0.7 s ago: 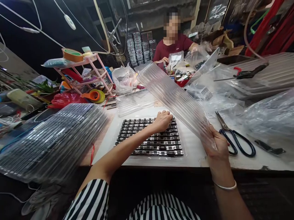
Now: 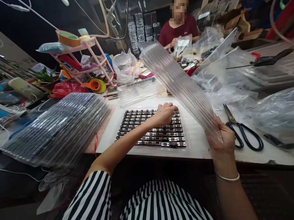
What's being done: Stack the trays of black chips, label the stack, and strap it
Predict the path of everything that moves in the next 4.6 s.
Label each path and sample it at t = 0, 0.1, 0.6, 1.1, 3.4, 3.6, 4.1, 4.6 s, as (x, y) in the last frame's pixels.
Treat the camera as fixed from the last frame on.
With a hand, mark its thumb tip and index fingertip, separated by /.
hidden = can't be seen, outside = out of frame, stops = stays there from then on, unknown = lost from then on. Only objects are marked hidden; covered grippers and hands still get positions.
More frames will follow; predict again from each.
clear ribbed plastic tray lid: (180, 89) (178, 87) (179, 85) (179, 85) (155, 128) (155, 127) (151, 129) (151, 128)
left hand: (173, 113)/(176, 113) (167, 121)/(168, 124) (164, 138)/(163, 139) (173, 145)/(171, 145) (109, 134)/(113, 129) (114, 132)/(117, 126) (122, 132)/(122, 122) (123, 132)/(122, 121)
right hand: (215, 119)/(212, 112) (216, 119)/(212, 112) (217, 120)/(214, 113) (218, 120)/(213, 112) (176, 121)/(184, 110) (178, 119)/(185, 112) (183, 121)/(177, 114) (181, 120)/(176, 113)

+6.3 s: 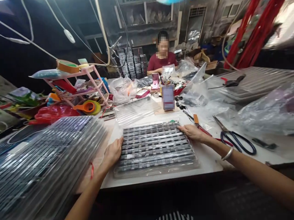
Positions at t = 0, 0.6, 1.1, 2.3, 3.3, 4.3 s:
clear ribbed plastic tray lid: (154, 146) (153, 147) (101, 114) (72, 130) stops
right hand: (175, 125)/(183, 134) (187, 138)/(185, 135) (183, 131)/(178, 126) (165, 125)/(166, 125) (166, 127)/(163, 129) (170, 125)/(171, 125)

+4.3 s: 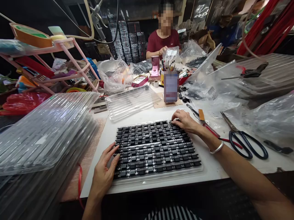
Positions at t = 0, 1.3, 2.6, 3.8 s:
left hand: (119, 155)/(119, 146) (119, 155)/(119, 146) (111, 181)/(109, 167) (124, 178)/(113, 158)
right hand: (172, 121)/(173, 121) (178, 120)/(178, 118) (201, 165)/(198, 153) (201, 151)/(196, 143)

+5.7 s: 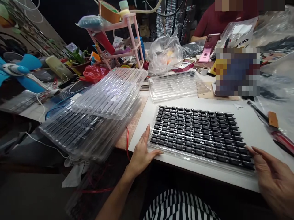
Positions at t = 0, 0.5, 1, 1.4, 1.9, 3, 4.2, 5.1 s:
clear tray of black chips: (198, 134) (199, 133) (201, 134) (201, 133) (200, 132) (200, 133) (199, 132) (207, 132)
left hand: (161, 150)/(148, 125) (167, 150)/(156, 127) unknown

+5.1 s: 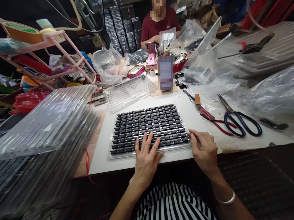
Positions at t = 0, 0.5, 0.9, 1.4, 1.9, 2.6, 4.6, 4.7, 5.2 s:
clear tray of black chips: (148, 130) (149, 129) (148, 132) (148, 132) (147, 133) (147, 133) (265, 194) (254, 187) (260, 188)
clear ribbed plastic tray lid: (48, 119) (44, 121) (79, 112) (155, 126) (150, 128) (148, 129) (260, 189) (254, 184) (260, 186)
left hand: (160, 151)/(161, 139) (15, 150)/(63, 131) (50, 152)/(56, 140) (103, 148)/(105, 143) (113, 132)/(114, 125) (113, 129)/(112, 122) (237, 189)/(228, 186) (233, 188)/(228, 186) (233, 191)/(231, 191)
right hand: (192, 136)/(188, 131) (191, 136)/(187, 131) (193, 134)/(189, 129) (184, 129)/(181, 117) (180, 119)/(177, 112) (181, 117)/(178, 112) unknown

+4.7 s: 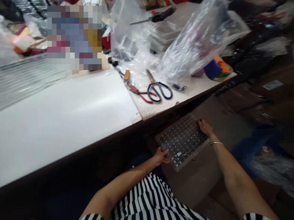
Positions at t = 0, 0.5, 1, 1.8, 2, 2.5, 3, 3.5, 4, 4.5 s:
right hand: (197, 123)/(199, 122) (198, 122)/(198, 126) (179, 138)/(179, 129) (197, 124)/(202, 122) (196, 124)/(201, 122) (196, 123)/(198, 120) (191, 124)/(192, 118) (191, 124)/(193, 118) (192, 124)/(194, 118) (193, 124)/(195, 118)

